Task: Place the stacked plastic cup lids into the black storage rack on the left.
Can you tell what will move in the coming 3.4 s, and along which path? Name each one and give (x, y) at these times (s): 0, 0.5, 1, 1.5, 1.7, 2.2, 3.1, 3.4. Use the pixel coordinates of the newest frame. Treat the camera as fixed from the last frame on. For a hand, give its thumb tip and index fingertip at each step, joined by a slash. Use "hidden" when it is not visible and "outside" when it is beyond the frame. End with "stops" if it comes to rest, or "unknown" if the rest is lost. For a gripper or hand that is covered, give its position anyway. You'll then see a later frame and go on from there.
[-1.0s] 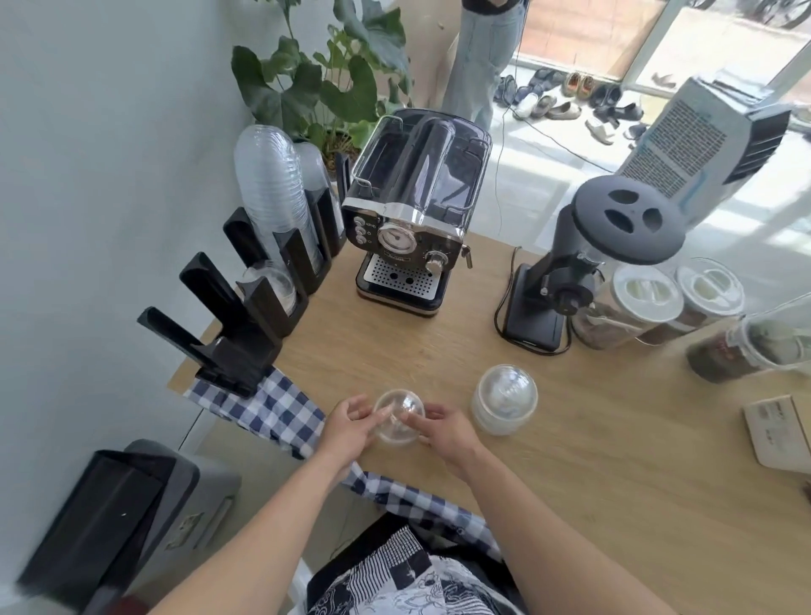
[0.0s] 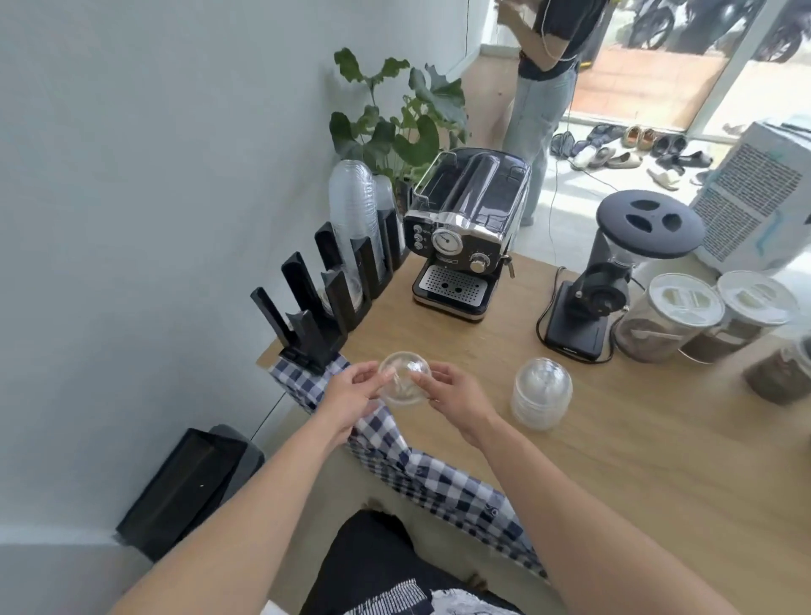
clear plastic dome lid: (404, 378) (301, 285) (264, 269) (286, 300) (292, 310) (293, 315) (283, 307) hidden
left hand: (393, 368)/(381, 362) (303, 274)/(296, 270) (272, 262)/(275, 261) (286, 300)/(291, 306) (293, 312)/(294, 316) (299, 311)/(296, 310) (302, 214)/(310, 215) (400, 247)/(410, 250)
right hand: (409, 374)/(418, 369) (321, 288)/(342, 294) (308, 268)/(306, 291) (333, 288)/(324, 322) (334, 294)/(327, 331) (342, 307)/(331, 337) (414, 287)/(405, 307) (496, 288)/(491, 302)

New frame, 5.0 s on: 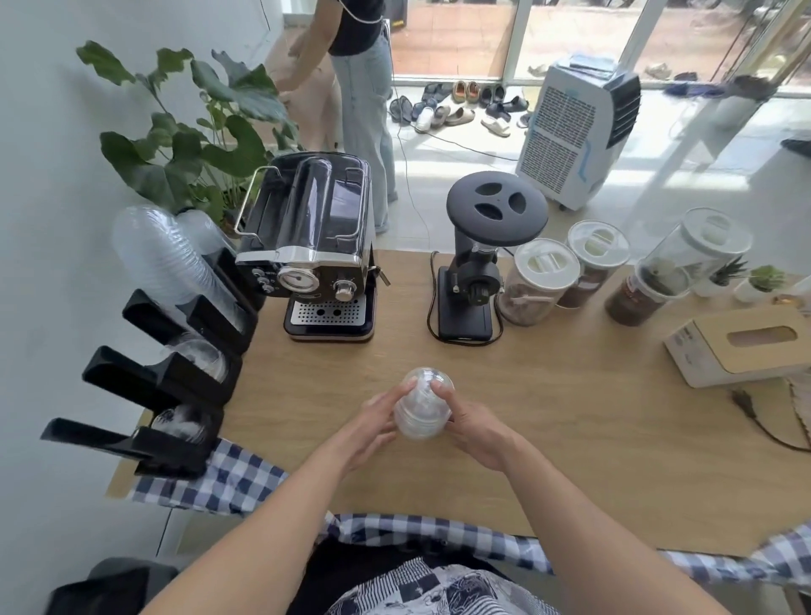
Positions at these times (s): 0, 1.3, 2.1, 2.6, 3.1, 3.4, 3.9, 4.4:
stack of clear plastic dome lids: (422, 403) (210, 375) (51, 400) (104, 418) (120, 424) (125, 425) (135, 425) (119, 426)
left hand: (416, 378)/(415, 385) (187, 345)/(214, 368) outside/(68, 379) (74, 397)/(109, 421) (96, 405)/(124, 419) (103, 406)/(128, 420) (113, 406)/(135, 421) (85, 392)/(121, 396)
right hand: (429, 379)/(423, 404) (212, 347)/(253, 369) (11, 371)/(107, 398) (57, 395)/(159, 407) (81, 400)/(170, 402) (95, 403)/(170, 408) (125, 402)/(175, 410) (110, 397)/(184, 406)

